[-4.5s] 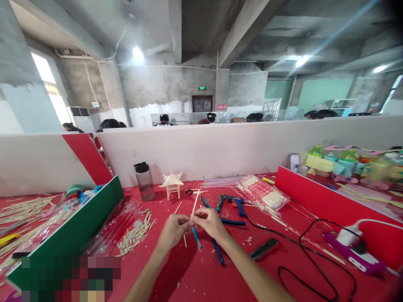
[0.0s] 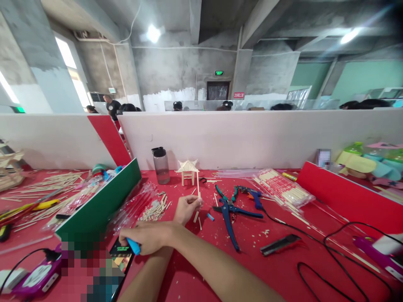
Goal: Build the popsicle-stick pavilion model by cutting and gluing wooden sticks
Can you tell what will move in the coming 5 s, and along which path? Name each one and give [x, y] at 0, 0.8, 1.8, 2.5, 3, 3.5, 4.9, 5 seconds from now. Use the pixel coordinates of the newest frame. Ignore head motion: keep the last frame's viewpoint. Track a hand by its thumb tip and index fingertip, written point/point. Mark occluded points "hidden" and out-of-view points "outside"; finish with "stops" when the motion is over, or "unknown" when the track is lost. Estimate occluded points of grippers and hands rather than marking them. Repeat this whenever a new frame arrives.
blue marker pen: hidden [132, 246] [224, 193] stops

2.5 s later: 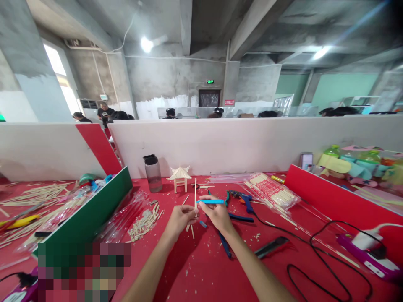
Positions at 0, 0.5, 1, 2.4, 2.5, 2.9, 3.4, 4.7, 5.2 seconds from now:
blue marker pen: [212, 201] [212, 201] [212, 201] [213, 201] [213, 201] [211, 201] [203, 227] [212, 210] [216, 199]
translucent pen cap: [203, 224] [203, 224] [203, 224] [203, 224] [203, 224] [203, 224] hidden [196, 211] [194, 207]
long wooden stick: [195, 194] [195, 193] [195, 193] [195, 194] [195, 194] [186, 191] [185, 191] [193, 194] [187, 193]
left hand: [200, 210]/[198, 214] [200, 209]/[198, 214] [201, 210]/[198, 213] [201, 211]/[198, 213] [201, 211]/[198, 213] [192, 204]/[190, 208] [191, 204]/[189, 209] [197, 210]/[196, 212] [192, 207]/[191, 209]
right hand: [201, 203]/[200, 201] [201, 203]/[201, 202] [201, 203]/[202, 202] [201, 201]/[202, 201] [201, 202]/[202, 202] [203, 205]/[201, 205] [204, 227]/[195, 225] [201, 211]/[202, 206] [207, 198]/[203, 200]

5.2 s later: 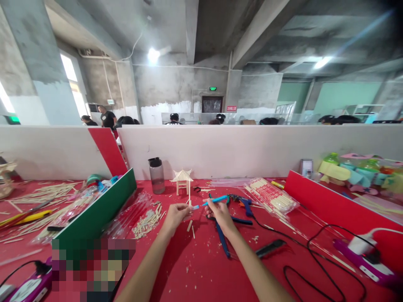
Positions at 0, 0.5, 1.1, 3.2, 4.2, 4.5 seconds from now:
blue marker pen: [217, 200] [214, 202] [212, 203] hidden [204, 238] [200, 237]
blue-handled cutting pliers: [224, 228] [224, 228] [224, 228] [224, 228] [224, 228] [222, 220]

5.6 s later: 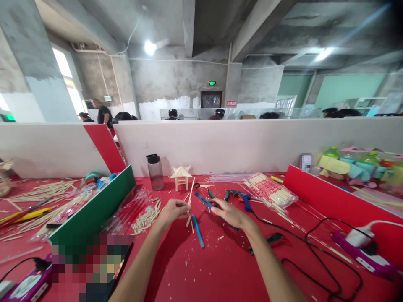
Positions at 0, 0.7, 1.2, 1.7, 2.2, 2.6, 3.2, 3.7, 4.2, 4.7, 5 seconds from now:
blue-handled cutting pliers: [212, 206] [202, 214] [202, 214] [195, 211] [195, 210] [194, 210] [196, 209] [197, 206] [197, 206] [191, 212] [191, 212]
left hand: [193, 207]/[190, 210] [192, 215]/[190, 218] [193, 214]/[191, 218] [192, 214]/[187, 217] [191, 213]/[187, 216] [191, 213]/[187, 216] [192, 213]/[188, 216] [188, 216]/[185, 218] [186, 204]/[188, 194] [187, 213]/[192, 205] [188, 213]/[193, 205]
right hand: [212, 208]/[208, 203] [209, 214]/[202, 212] [209, 214]/[202, 213] [202, 210]/[202, 220] [202, 210]/[204, 217] [202, 210]/[205, 217] [203, 210]/[205, 216] [203, 208]/[206, 213] [203, 207]/[207, 212] [198, 212]/[204, 218] [198, 212]/[205, 220]

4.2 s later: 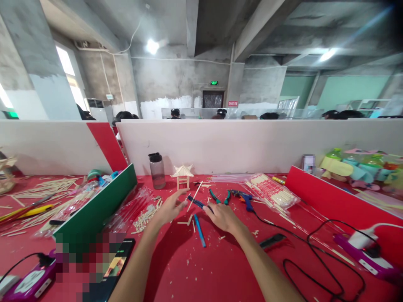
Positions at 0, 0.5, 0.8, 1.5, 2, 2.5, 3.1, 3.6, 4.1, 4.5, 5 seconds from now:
blue marker pen: [200, 232] [200, 232] [200, 232] [200, 232] [200, 232] [200, 232] [200, 232] [199, 227] [207, 227] stops
blue-handled cutting pliers: [201, 205] [194, 211] [195, 211] [196, 213] [201, 211] [221, 215] [238, 215] stops
short wooden stick piece: [193, 226] [193, 226] [193, 226] [193, 226] [193, 226] [193, 226] [193, 226] [196, 217] [199, 207] [201, 212] [200, 211]
left hand: [188, 203]/[190, 193] [188, 212]/[193, 204] [190, 212]/[194, 205] [193, 216]/[196, 207] [192, 212]/[195, 203] [182, 216]/[192, 211] [181, 222]/[187, 223] [183, 214]/[189, 214] [196, 210]/[195, 207] [201, 209]/[198, 208] [202, 206]/[200, 205]
right hand: [205, 207]/[208, 212] [199, 211]/[206, 217] [199, 211]/[206, 219] [202, 213]/[210, 222] [205, 211]/[215, 219] [217, 219]/[226, 210] [196, 228]/[197, 220] [193, 227]/[193, 224] [200, 209]/[199, 206] [199, 207]/[200, 205] [199, 206]/[201, 203]

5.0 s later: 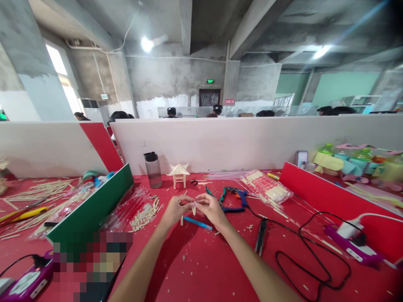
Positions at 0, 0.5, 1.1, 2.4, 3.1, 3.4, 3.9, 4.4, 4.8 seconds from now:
left hand: [197, 203]/[195, 203] [195, 203]/[196, 201] [196, 204]/[197, 198] [200, 215]/[201, 196] [200, 215]/[199, 195] [200, 215]/[199, 199] [200, 215]/[200, 199] [200, 215]/[201, 199] [198, 215]/[199, 195]

